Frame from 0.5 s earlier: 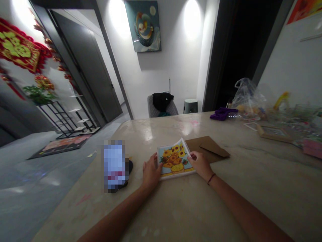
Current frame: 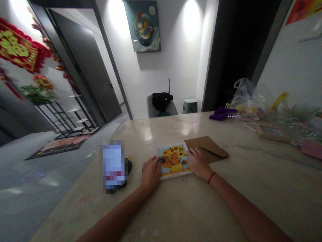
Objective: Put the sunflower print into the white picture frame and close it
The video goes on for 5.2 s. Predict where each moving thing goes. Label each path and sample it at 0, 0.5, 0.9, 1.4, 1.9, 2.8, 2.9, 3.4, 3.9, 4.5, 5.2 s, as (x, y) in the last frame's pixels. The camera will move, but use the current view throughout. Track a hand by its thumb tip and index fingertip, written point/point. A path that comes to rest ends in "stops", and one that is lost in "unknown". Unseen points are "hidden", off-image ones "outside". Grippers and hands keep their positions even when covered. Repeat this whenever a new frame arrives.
sunflower print: (174, 160) (176, 159) (175, 159) (161, 159) hidden hidden hidden hidden hidden hidden hidden
white picture frame: (175, 161) (175, 161) (175, 161) (175, 161) (176, 162) (179, 164) (180, 165) (183, 170) (183, 169) (183, 169) (176, 163)
brown backing board with stand: (206, 149) (203, 149) (204, 146) (180, 157) (177, 161) (179, 163) (180, 164) (183, 168) (184, 168) (183, 168) (176, 162)
left hand: (159, 164)/(160, 158) (162, 164)/(160, 158) (163, 165)/(159, 157) (162, 162)/(162, 158) (160, 163)/(159, 156) (164, 164)/(163, 157) (164, 165)/(164, 158) (167, 167)/(169, 159) (171, 171)/(168, 158) (168, 170)/(170, 161) (157, 165)/(165, 159)
right hand: (187, 159)/(186, 152) (209, 150)/(210, 145) (211, 146)/(209, 143) (185, 156)/(183, 152) (181, 160)/(180, 157) (184, 157)/(184, 159) (188, 153)/(187, 151) (185, 157)/(183, 151) (193, 158)/(191, 152) (197, 167)/(195, 153) (190, 183)/(186, 159)

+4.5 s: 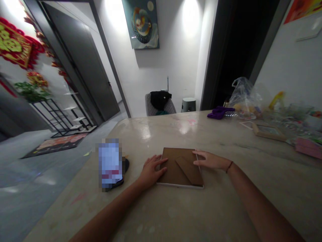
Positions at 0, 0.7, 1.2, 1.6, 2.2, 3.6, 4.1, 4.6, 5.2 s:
white picture frame: (180, 167) (173, 161) (170, 158) (169, 150) (170, 151) (165, 144) (166, 145) (167, 146) (157, 141)
brown backing board with stand: (180, 166) (172, 160) (170, 156) (169, 149) (170, 149) (165, 143) (166, 145) (167, 145) (145, 139)
left hand: (165, 168)/(167, 159) (154, 163)/(162, 157) (164, 165)/(161, 157) (159, 162)/(156, 151) (150, 157)/(145, 147) (157, 163)/(158, 148) (158, 163)/(159, 152) (156, 163)/(162, 153) (159, 159)/(156, 156)
right hand: (193, 165)/(192, 152) (186, 181)/(183, 157) (183, 171)/(179, 157) (181, 158)/(179, 146) (197, 154)/(192, 140) (177, 158)/(179, 151) (179, 157)/(180, 151) (177, 153)/(177, 151) (181, 151)/(181, 151)

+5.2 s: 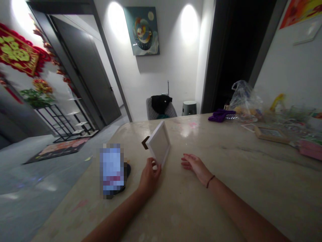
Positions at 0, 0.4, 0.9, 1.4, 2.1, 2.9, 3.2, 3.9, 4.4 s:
sunflower print: hidden (167, 151) (180, 146) (179, 155) (177, 156) (174, 150) (172, 150) hidden hidden
white picture frame: (159, 145) (167, 151) (180, 147) (180, 155) (178, 156) (174, 150) (172, 150) (175, 147) (168, 147)
brown backing board with stand: (147, 143) (155, 150) (166, 159) hidden hidden hidden hidden hidden (168, 147)
left hand: (161, 164)/(158, 161) (165, 164)/(160, 159) (147, 157)/(151, 159) (166, 168)/(164, 161) (152, 157)/(154, 173) (160, 162)/(156, 153) (166, 168)/(154, 148) (163, 167)/(166, 160) (161, 163)/(163, 156)
right hand: (184, 156)/(183, 155) (177, 161)/(179, 155) (195, 151)/(192, 150) (192, 152)/(190, 154) (203, 142)/(201, 160) (189, 159)/(189, 155) (187, 161)/(187, 157) (189, 152)/(183, 147) (178, 161)/(177, 164)

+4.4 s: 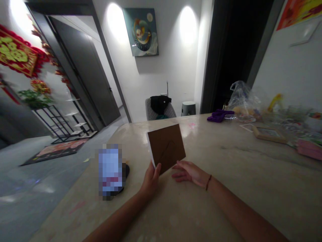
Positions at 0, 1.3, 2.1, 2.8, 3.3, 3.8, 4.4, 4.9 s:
sunflower print: hidden hidden hidden hidden hidden (191, 150) (189, 157) (189, 151)
white picture frame: (166, 148) (174, 160) (175, 160) (178, 158) (180, 157) (182, 157) (185, 160) (182, 163)
brown backing board with stand: (167, 147) (174, 160) (174, 159) (172, 160) (174, 159) (174, 158) (166, 157) (169, 156)
left hand: (159, 163)/(162, 157) (163, 163)/(164, 164) (164, 162)/(164, 164) (166, 169)/(167, 162) (166, 170)/(168, 163) (159, 159)/(162, 161) (151, 158)/(153, 161) (154, 158)/(156, 161)
right hand: (177, 161)/(176, 164) (178, 163)/(181, 149) (181, 159)/(182, 152) (179, 160)/(182, 150) (189, 152)/(190, 151) (194, 154)/(192, 151) (198, 155)/(194, 151) (184, 154)/(185, 157)

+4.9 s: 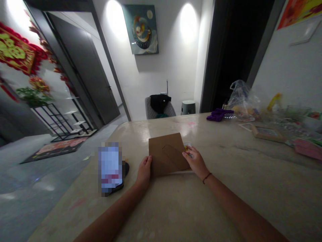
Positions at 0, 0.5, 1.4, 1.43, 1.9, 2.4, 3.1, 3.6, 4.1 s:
sunflower print: (188, 149) (177, 158) (173, 157) (173, 157) (172, 156) (171, 151) (169, 156) (170, 159) (172, 161)
white picture frame: (181, 161) (179, 159) (174, 158) (174, 158) (173, 157) (171, 151) (170, 156) (172, 160) (173, 161)
brown backing board with stand: (168, 154) (207, 144) (205, 150) stops
left hand: (153, 156)/(155, 159) (167, 169)/(166, 162) (161, 167)/(159, 159) (160, 166)/(159, 159) (158, 164)/(157, 160) (154, 160)/(150, 158) (153, 158)/(153, 155) (158, 161)/(159, 157) (160, 162)/(159, 157)
right hand: (183, 152)/(184, 155) (225, 142)/(223, 140) (190, 157)/(187, 155) (191, 156)/(188, 155) (190, 158)/(188, 161) (188, 155)/(188, 148) (188, 157)/(185, 150) (169, 168)/(171, 156) (163, 180)/(164, 162)

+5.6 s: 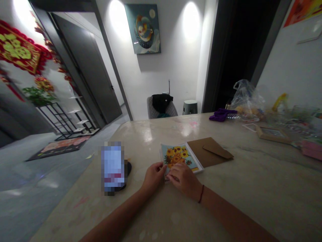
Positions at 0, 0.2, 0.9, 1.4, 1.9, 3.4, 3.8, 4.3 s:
sunflower print: (180, 160) (176, 159) (176, 148) (168, 152) (170, 153) (179, 161) stops
left hand: (169, 165)/(170, 168) (165, 164)/(168, 164) (158, 160)/(153, 151) (159, 167)/(167, 157) (159, 164)/(163, 161) (163, 169)/(162, 158) (161, 168)/(164, 160) (164, 169)/(165, 159)
right hand: (168, 176)/(167, 179) (183, 158)/(179, 157) (191, 150)/(190, 150) (184, 155)/(181, 154) (177, 161)/(177, 154) (195, 157)/(195, 159) (194, 160)/(191, 150) (209, 152)/(212, 143)

